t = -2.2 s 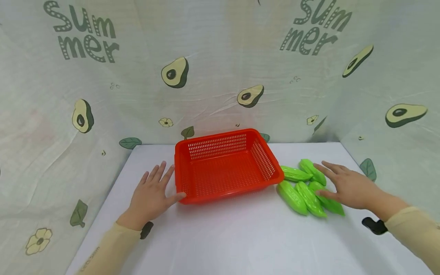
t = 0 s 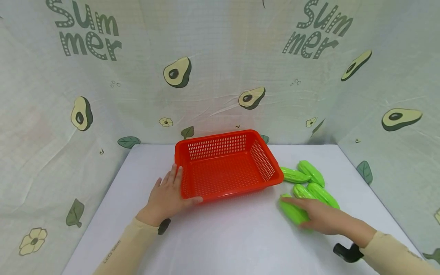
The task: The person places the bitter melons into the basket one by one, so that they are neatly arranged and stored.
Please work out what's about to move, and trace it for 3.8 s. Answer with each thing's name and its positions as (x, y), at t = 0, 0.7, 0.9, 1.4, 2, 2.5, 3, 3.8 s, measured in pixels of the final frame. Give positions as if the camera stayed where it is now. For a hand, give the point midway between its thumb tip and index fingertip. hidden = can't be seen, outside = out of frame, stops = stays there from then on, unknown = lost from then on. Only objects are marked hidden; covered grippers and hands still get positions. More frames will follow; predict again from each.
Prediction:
green bitter melon: (294, 211) (299, 181) (289, 170) (251, 154) (204, 162) (198, 169) (194, 172) (192, 173)
right hand: (293, 216) (300, 187) (290, 176) (249, 157) (199, 161) (194, 169) (189, 171) (189, 171)

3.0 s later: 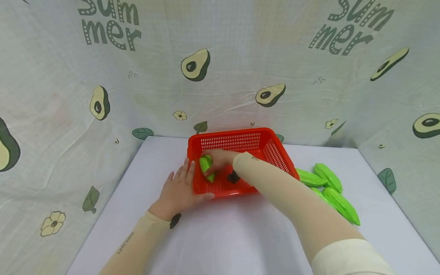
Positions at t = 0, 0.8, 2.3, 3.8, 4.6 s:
green bitter melon: (318, 195) (318, 195) (318, 195) (330, 212) (332, 213)
right hand: (203, 167) (202, 167) (335, 207) (320, 214) (321, 215)

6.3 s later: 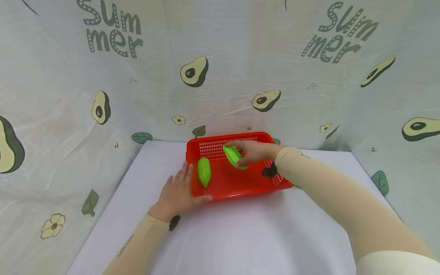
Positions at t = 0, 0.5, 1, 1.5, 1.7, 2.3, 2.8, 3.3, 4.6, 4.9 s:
green bitter melon: (234, 157) (222, 167) (218, 169) stops
right hand: (231, 158) (218, 167) (214, 168) (213, 169) (212, 169) (220, 163) (276, 158) (331, 193) (334, 211) (333, 210)

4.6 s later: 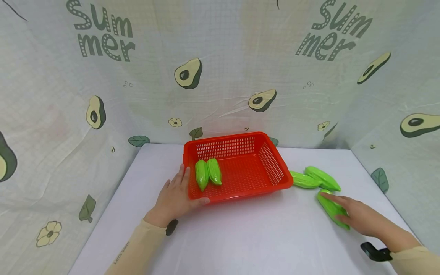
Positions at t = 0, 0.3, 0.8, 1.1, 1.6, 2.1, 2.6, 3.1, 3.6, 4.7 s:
green bitter melon: (333, 210) (334, 210) (334, 211) (334, 211) (336, 209) (332, 184) (289, 157) (253, 152) (233, 160) (224, 170)
right hand: (333, 211) (332, 210) (332, 210) (332, 210) (334, 208) (332, 185) (291, 156) (251, 150) (230, 158) (221, 169)

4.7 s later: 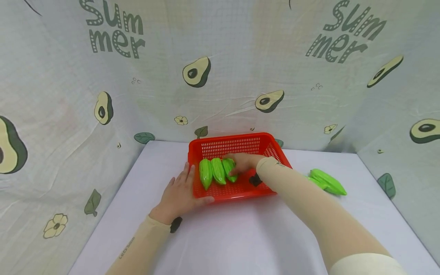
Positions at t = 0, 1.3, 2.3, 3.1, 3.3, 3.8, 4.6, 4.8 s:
green bitter melon: (317, 183) (317, 183) (317, 183) (311, 184) (311, 185) (320, 195) stops
right hand: (226, 168) (237, 156) (315, 175) (313, 184) (314, 185) (317, 192) (317, 195) (318, 197)

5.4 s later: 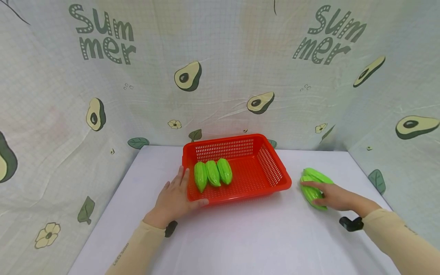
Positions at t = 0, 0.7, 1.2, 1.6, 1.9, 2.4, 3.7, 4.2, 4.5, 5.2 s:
green bitter melon: (313, 193) (317, 191) (323, 179) (318, 162) (310, 155) (278, 149) (245, 162) (241, 167) (240, 169) (237, 170)
right hand: (310, 196) (314, 194) (322, 184) (318, 167) (309, 159) (278, 153) (241, 166) (237, 170) (236, 172) (233, 171)

